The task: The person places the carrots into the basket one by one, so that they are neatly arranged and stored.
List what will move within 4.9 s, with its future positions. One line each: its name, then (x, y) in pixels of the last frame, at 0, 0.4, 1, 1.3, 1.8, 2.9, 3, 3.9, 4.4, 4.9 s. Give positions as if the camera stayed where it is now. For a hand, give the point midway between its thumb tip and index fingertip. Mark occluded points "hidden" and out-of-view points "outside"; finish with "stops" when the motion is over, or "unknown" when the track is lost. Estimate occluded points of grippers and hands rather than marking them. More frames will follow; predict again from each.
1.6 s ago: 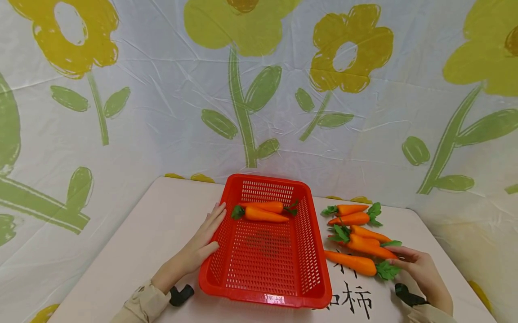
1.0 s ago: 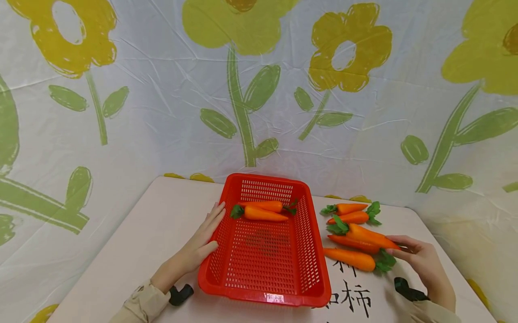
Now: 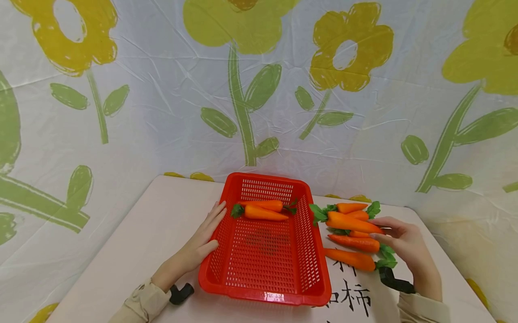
orange toy carrot with green leaves: (348, 223) (336, 217) (320, 214) (310, 213) (297, 218) (287, 225) (286, 225) (266, 226) (255, 222) (253, 226)
right hand: (373, 229) (363, 224) (346, 220) (338, 222) (324, 225) (313, 230) (312, 230) (290, 224) (275, 216) (278, 222)

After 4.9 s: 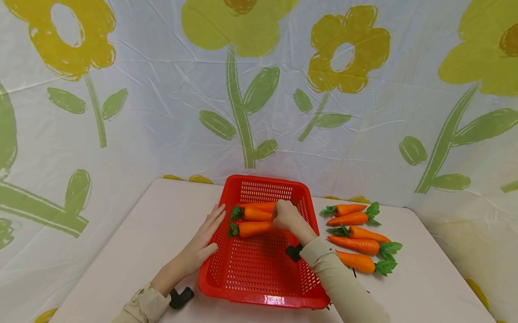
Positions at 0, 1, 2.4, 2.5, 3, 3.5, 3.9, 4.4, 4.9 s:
right hand: (278, 225) (268, 220) (291, 219) (296, 219) (329, 225) (362, 244) (367, 258) (370, 262) (366, 265)

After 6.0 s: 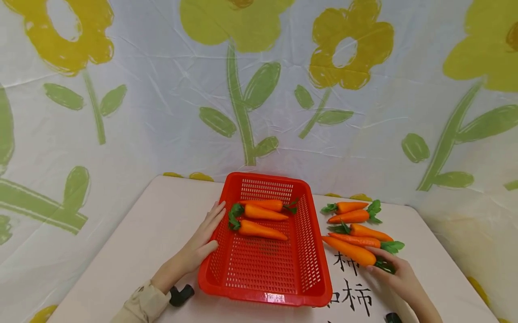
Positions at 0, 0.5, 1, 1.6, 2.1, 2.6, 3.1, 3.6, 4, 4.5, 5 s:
orange toy carrot with green leaves: (355, 252) (355, 243) (356, 232) (351, 220) (337, 212) (325, 211) (314, 214) (303, 219) (294, 221) (284, 220) (276, 214)
right hand: (368, 259) (371, 250) (372, 239) (368, 225) (354, 217) (342, 213) (330, 215) (317, 220) (307, 219) (296, 216) (288, 212)

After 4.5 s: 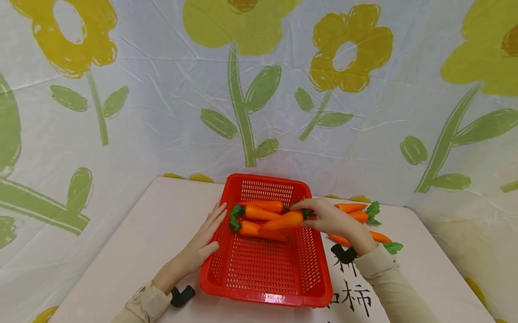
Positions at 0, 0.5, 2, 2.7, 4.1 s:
orange toy carrot with green leaves: (286, 221) (277, 215) (269, 223) (267, 226) (270, 227)
right hand: (297, 217) (288, 213) (282, 222) (270, 226) (313, 206)

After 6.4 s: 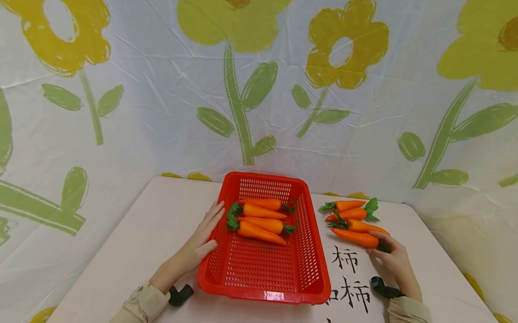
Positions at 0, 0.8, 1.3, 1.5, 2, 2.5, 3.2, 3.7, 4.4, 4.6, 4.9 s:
darker orange toy carrot with green leaves: (359, 239) (360, 238) (363, 233) (364, 232) (362, 224) (357, 219) (344, 218) (339, 218) (333, 219) stops
right hand: (367, 237) (369, 238) (375, 239) (373, 235) (374, 230) (370, 225) (357, 223) (352, 225) (346, 224) stops

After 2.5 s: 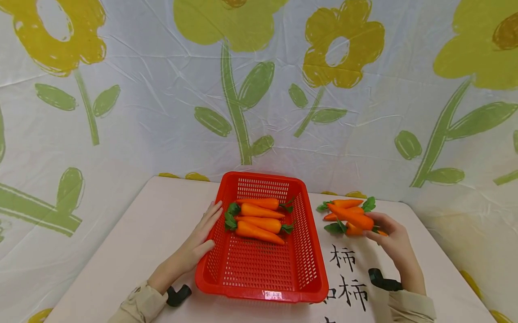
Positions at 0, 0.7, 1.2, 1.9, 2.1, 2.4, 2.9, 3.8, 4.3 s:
darker orange toy carrot with green leaves: (355, 218) (342, 217) (336, 217) (331, 218) (329, 218) (327, 217) (326, 217) (318, 218) (312, 220)
right hand: (367, 224) (354, 221) (349, 223) (344, 223) (342, 222) (342, 221) (340, 221) (333, 224) (327, 225)

